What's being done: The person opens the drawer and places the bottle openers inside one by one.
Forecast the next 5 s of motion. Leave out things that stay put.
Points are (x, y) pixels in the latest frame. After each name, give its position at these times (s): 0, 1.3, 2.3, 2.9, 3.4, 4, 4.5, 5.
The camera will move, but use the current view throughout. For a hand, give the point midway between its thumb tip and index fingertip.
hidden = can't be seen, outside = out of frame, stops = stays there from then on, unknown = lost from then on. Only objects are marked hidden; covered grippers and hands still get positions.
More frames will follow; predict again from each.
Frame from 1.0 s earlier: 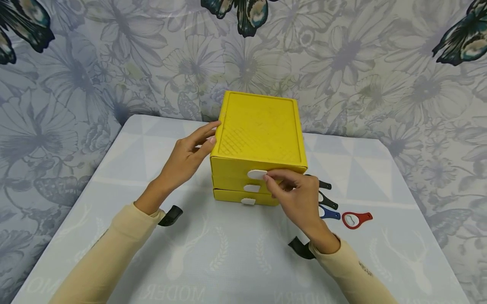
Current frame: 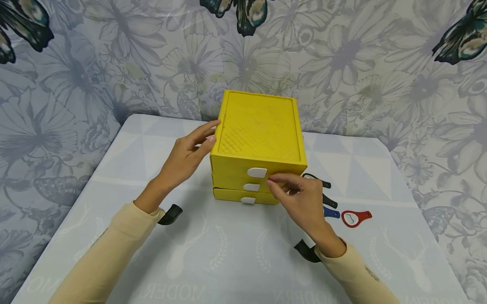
yellow middle drawer with white handle: (252, 184) (251, 188) (251, 193) (251, 201) (250, 206) (250, 209) stops
right hand: (269, 182) (258, 194) (257, 211) (257, 227) (256, 238) (255, 247) (256, 252) (267, 256)

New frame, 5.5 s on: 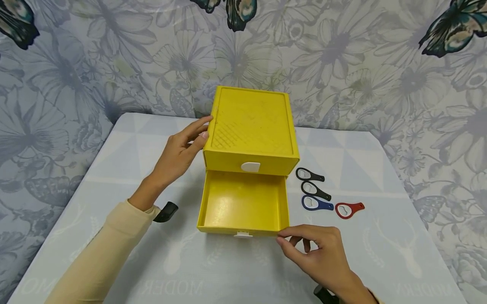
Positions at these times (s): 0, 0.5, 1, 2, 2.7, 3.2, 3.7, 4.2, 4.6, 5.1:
red bottle opener: (348, 209) (348, 209) (348, 209) (348, 209) (348, 209) (348, 209) (346, 206) (345, 207) (345, 204) (346, 193)
right hand: (278, 243) (297, 230) (316, 216) (348, 209) (358, 209) (355, 209) (354, 211) (355, 212) (358, 211) (360, 202)

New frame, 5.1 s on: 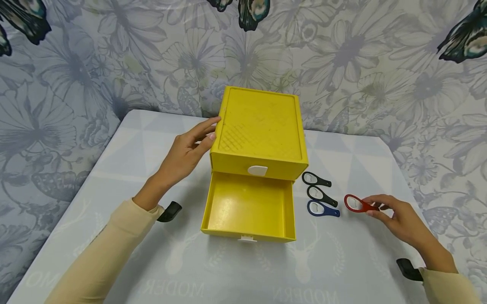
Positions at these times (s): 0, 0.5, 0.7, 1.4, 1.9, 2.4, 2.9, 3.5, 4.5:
red bottle opener: (360, 205) (350, 200) (346, 199) (305, 201) (272, 205) (251, 206) (239, 204) (232, 216) (228, 217)
right hand: (368, 210) (359, 206) (355, 206) (313, 207) (281, 209) (256, 210) (243, 207) (236, 216) (257, 218)

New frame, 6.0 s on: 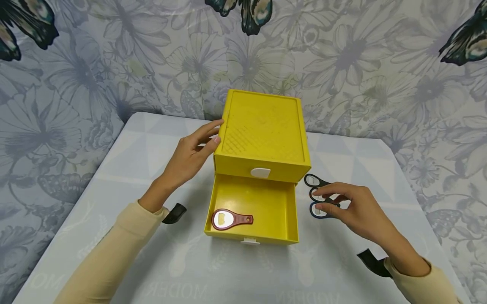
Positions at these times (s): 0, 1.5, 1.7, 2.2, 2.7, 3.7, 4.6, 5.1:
black bottle opener: (317, 182) (317, 182) (316, 180) (317, 180) (317, 181) (322, 179) (312, 193) (299, 202)
right hand: (317, 203) (324, 182) (323, 183) (320, 184) (320, 186) (326, 187) (320, 203) (306, 211)

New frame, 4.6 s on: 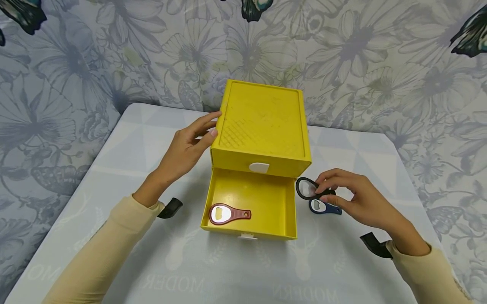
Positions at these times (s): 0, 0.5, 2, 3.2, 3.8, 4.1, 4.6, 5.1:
yellow middle drawer with white handle: (250, 204) (250, 204) (250, 204) (250, 204) (250, 204) (251, 204) (252, 199) (253, 190)
black bottle opener: (314, 191) (300, 200) (260, 201) stops
right hand: (321, 200) (306, 208) (265, 204) (272, 257) (260, 249) (257, 248) (257, 234) (258, 210)

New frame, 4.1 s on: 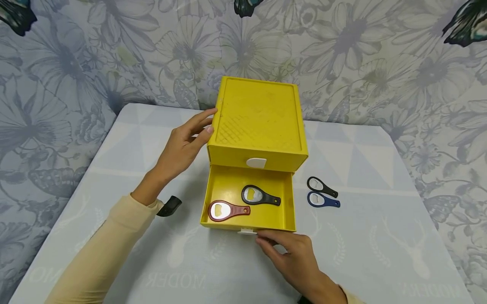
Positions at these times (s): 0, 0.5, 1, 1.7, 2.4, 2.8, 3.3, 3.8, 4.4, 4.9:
yellow middle drawer with white handle: (249, 200) (249, 195) (250, 186) (251, 178) stops
yellow bottom drawer with white handle: hidden hidden hidden (247, 188) (247, 188) (247, 187) (246, 188) (246, 194) (245, 203) (244, 210)
right hand: (256, 243) (255, 230) (256, 206) (256, 184) (260, 189) (255, 192) (252, 195) (251, 213) (250, 237) (248, 250)

